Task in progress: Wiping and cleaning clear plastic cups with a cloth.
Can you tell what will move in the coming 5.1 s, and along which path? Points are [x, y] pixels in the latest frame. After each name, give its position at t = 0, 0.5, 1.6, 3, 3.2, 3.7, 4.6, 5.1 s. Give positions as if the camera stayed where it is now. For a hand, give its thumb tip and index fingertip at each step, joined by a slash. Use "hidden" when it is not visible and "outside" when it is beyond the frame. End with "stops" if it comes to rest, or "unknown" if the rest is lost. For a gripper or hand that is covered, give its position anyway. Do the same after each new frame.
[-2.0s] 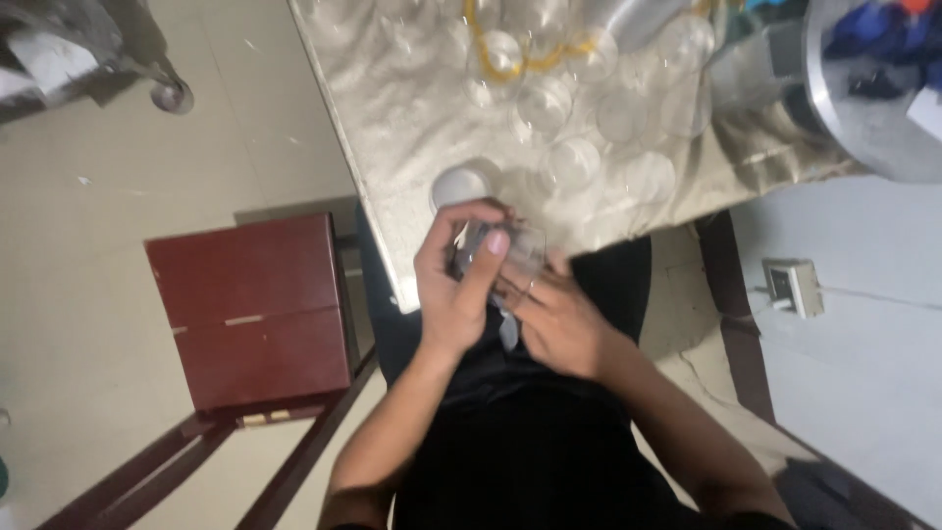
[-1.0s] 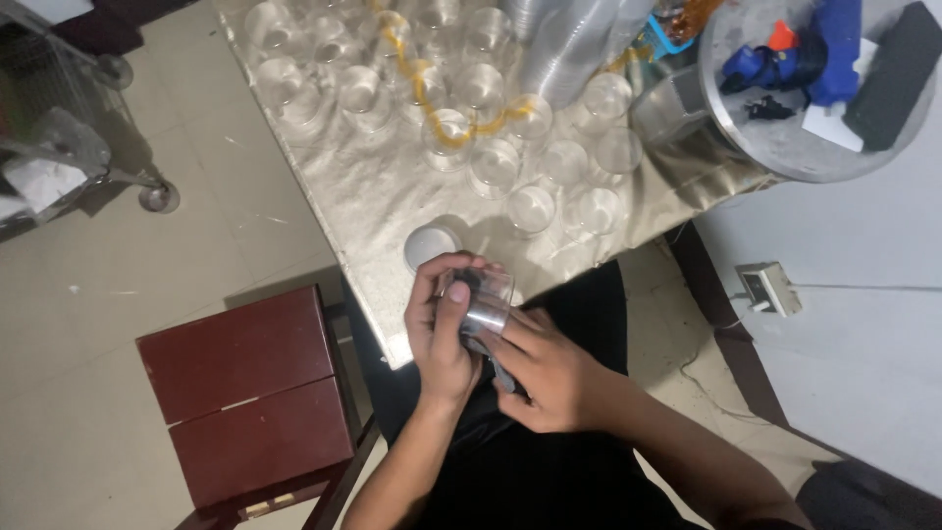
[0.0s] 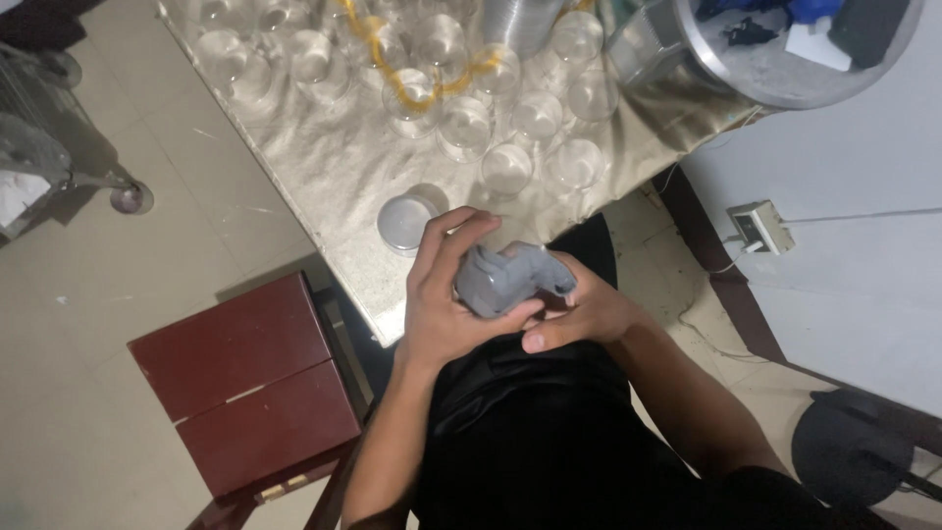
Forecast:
gray cloth: [508, 277] [497, 275] [513, 232] [531, 231] [527, 229] [558, 220] [475, 290] [463, 284]
clear plastic cup: [493, 277] [462, 268] [401, 178] hidden hidden hidden hidden hidden
clear plastic cup: [506, 168] [506, 168] [506, 168] [506, 168] [507, 157] [507, 208] [490, 258] [480, 261]
left hand: [538, 305]/[495, 225] [485, 308]/[449, 231] [444, 202]/[383, 149] [504, 207]/[505, 149] [506, 205]/[506, 142] [497, 237]/[492, 185] [449, 256]/[459, 245] [488, 269]/[434, 206]
right hand: [535, 340]/[500, 281] [461, 326]/[471, 307] [487, 228]/[510, 242] [523, 227]/[515, 231] [558, 236]/[530, 210] [560, 235]/[567, 198] [484, 303]/[469, 284] [501, 348]/[476, 307]

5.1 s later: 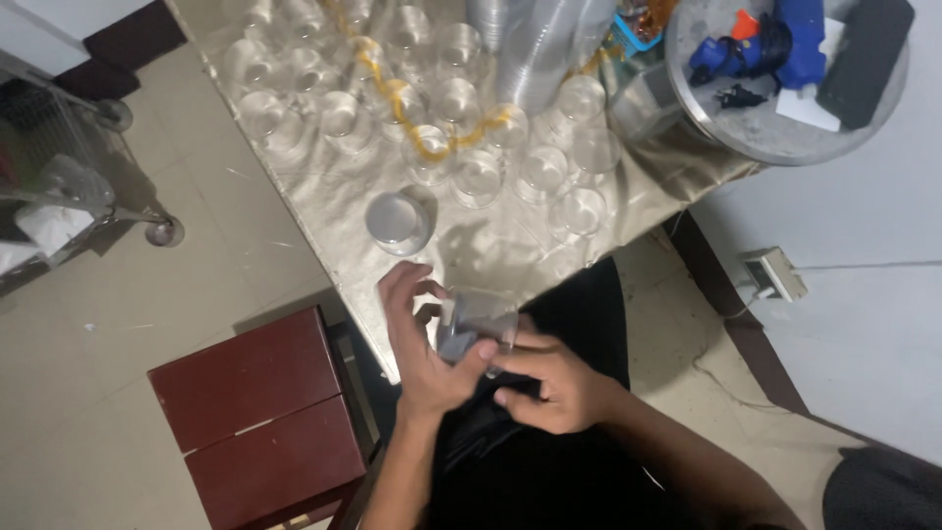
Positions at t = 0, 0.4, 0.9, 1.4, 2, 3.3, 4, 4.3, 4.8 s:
gray cloth: [468, 339] [470, 326] [528, 300] [489, 322] [489, 344] [606, 364] [525, 285] [458, 322] [464, 296]
clear plastic cup: [478, 327] [468, 325] [459, 314] [468, 321] [467, 337] [663, 345] [548, 270] [472, 292] [425, 294]
left hand: [487, 331]/[440, 271] [478, 342]/[470, 290] [471, 334]/[441, 277] [455, 322]/[474, 273] [456, 326]/[458, 285] [617, 328]/[635, 297] [530, 240]/[521, 209] [435, 281]/[464, 256] [448, 285]/[432, 256]
right hand: [504, 402]/[480, 362] [498, 350]/[495, 316] [552, 293]/[577, 310] [512, 359]/[526, 356] [508, 365]/[484, 333] [582, 460]/[590, 345] [509, 405]/[528, 304] [447, 385]/[447, 315] [489, 282]/[472, 275]

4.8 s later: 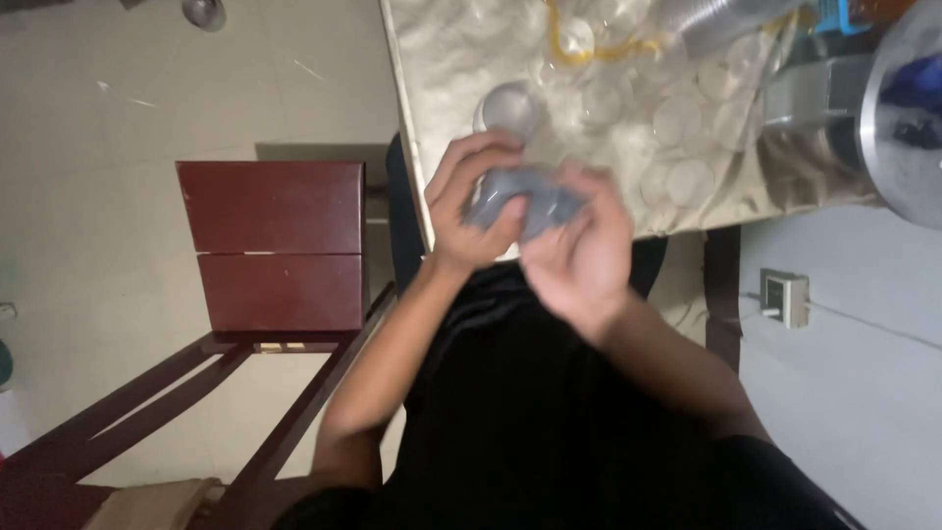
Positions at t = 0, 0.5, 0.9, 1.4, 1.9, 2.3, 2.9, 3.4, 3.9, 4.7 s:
gray cloth: [527, 202] [556, 211] [541, 205] [531, 230] [551, 210] [551, 208] [551, 212] [555, 210] [552, 225] [646, 245]
clear plastic cup: [503, 191] [485, 167] [431, 176] [508, 236] [557, 199] [564, 199] [567, 202] [569, 197] [529, 213] [606, 237]
stack of clear plastic cups: [509, 115] [509, 115] [509, 115] [509, 115] [439, 155] [415, 176] [413, 126] [444, 127] [429, 117] [429, 117]
left hand: [520, 186]/[506, 148] [528, 183]/[518, 139] [405, 159]/[417, 136] [486, 212]/[503, 211] [488, 176]/[432, 115] [474, 214]/[421, 132] [471, 144]/[400, 94] [481, 158]/[424, 97] [532, 250]/[499, 182] [636, 271]/[649, 230]
right hand: [560, 192]/[541, 180] [578, 174]/[557, 204] [551, 210]/[549, 186] [513, 274]/[523, 226] [543, 227]/[548, 214] [538, 224]/[547, 210] [539, 224]/[547, 209] [542, 228]/[551, 212] [542, 254]/[539, 230] [614, 278]/[641, 241]

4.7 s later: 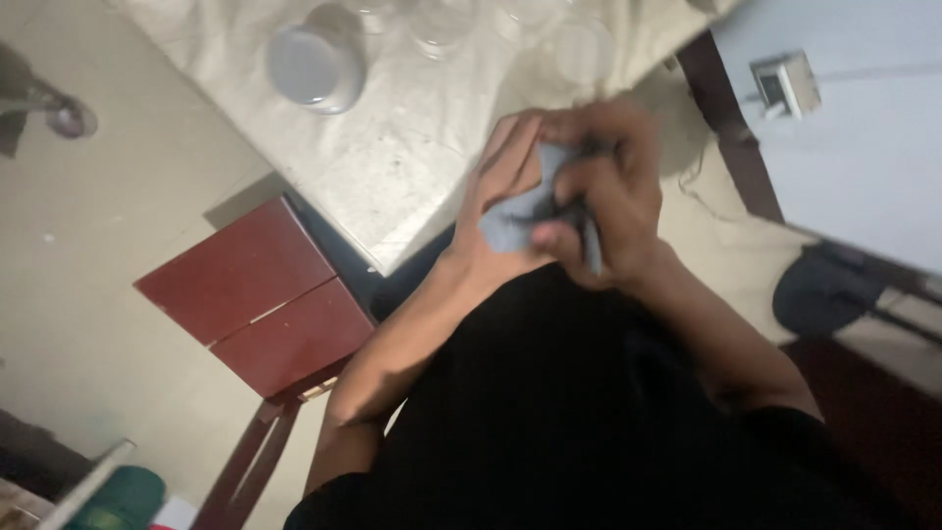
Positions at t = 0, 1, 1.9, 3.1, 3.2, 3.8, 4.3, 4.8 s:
gray cloth: [533, 213] [644, 192] [502, 172] [483, 110] [483, 110] [503, 138] [508, 204] [525, 188]
clear plastic cup: [530, 180] [587, 173] [302, 74] hidden hidden hidden hidden hidden
clear plastic cup: [578, 53] [578, 53] [578, 53] [639, 84] [669, 85] [531, 148] [499, 193] [512, 181]
left hand: [577, 209]/[576, 158] [611, 234]/[615, 166] [363, 87]/[261, 26] [470, 194]/[459, 180] [477, 175]/[469, 155] [497, 164]/[489, 140] [491, 242]/[501, 196] [535, 266]/[535, 211]
right hand: [535, 239]/[564, 181] [627, 193]/[648, 138] [494, 167]/[505, 157] [699, 98]/[641, 3] [747, 96]/[650, 20] [545, 186]/[548, 101] [488, 251]/[485, 190] [544, 180]/[516, 138]

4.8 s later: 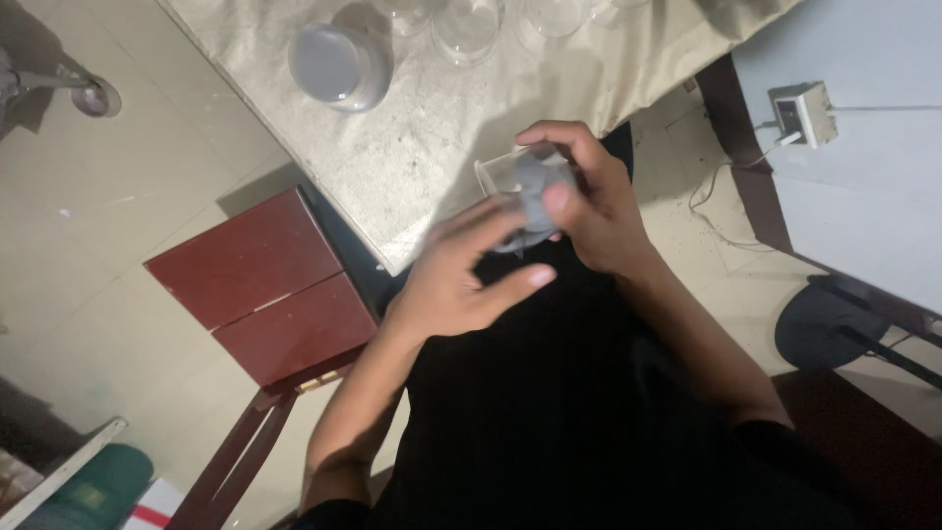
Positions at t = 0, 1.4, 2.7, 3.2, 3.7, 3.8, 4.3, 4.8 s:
gray cloth: [536, 199] [518, 186] [367, 150] [370, 155] [371, 154] [364, 147] [470, 179] [500, 224]
clear plastic cup: [523, 191] [512, 181] [446, 85] [335, 87] hidden hidden hidden hidden
clear plastic cup: [467, 28] [467, 28] hidden hidden [446, 53] [454, 58] [457, 179] [488, 220]
left hand: [542, 276]/[545, 221] [528, 233]/[527, 190] [361, 158]/[354, 160] [366, 161]/[355, 159] [366, 160]/[359, 164] [359, 162]/[353, 160] [451, 193]/[459, 155] [503, 286]/[507, 232]
right hand: [554, 192]/[527, 148] [535, 202]/[524, 128] [444, 126]/[445, 72] [346, 120]/[333, 71] [459, 72]/[435, 17] [466, 81]/[462, 21] [478, 217]/[476, 165] [517, 257]/[509, 176]

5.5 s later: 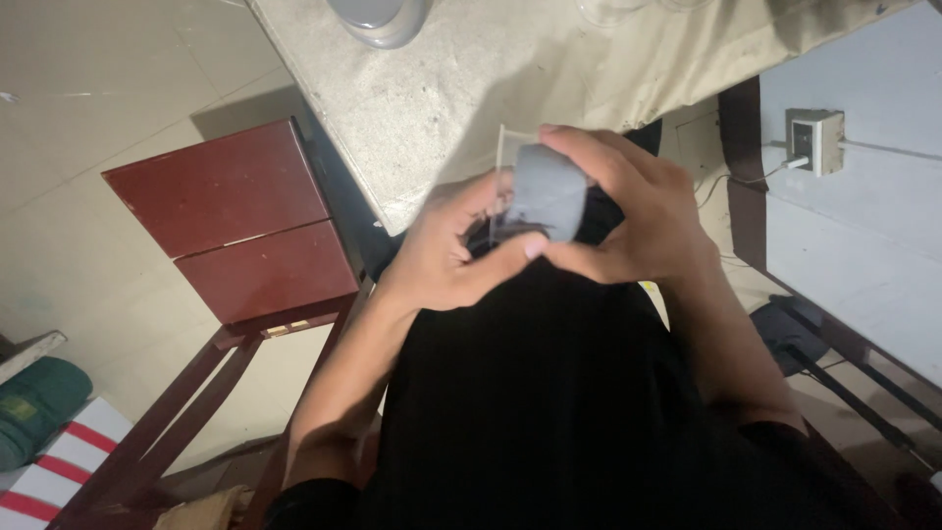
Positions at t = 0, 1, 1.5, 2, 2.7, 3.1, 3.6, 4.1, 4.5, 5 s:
gray cloth: [542, 194] [586, 211] [544, 191] [552, 143] [530, 181] [479, 179] [401, 128] [414, 135] stops
clear plastic cup: [539, 187] [566, 201] [541, 179] [556, 133] [513, 167] [478, 163] [460, 46] outside outside outside
left hand: [532, 238]/[539, 198] [577, 283]/[586, 213] [546, 217]/[557, 176] [546, 201]/[544, 169] [537, 238]/[529, 192] [476, 176]/[482, 172] [424, 137]/[411, 132] [430, 131]/[410, 124] stops
right hand: [535, 232]/[553, 137] [638, 194]/[583, 189] [553, 232]/[571, 137] [584, 211]/[578, 74] [552, 128]/[517, 156] [487, 234]/[496, 113] [464, 63]/outside [313, 42]/outside [337, 43]/outside [346, 43]/outside

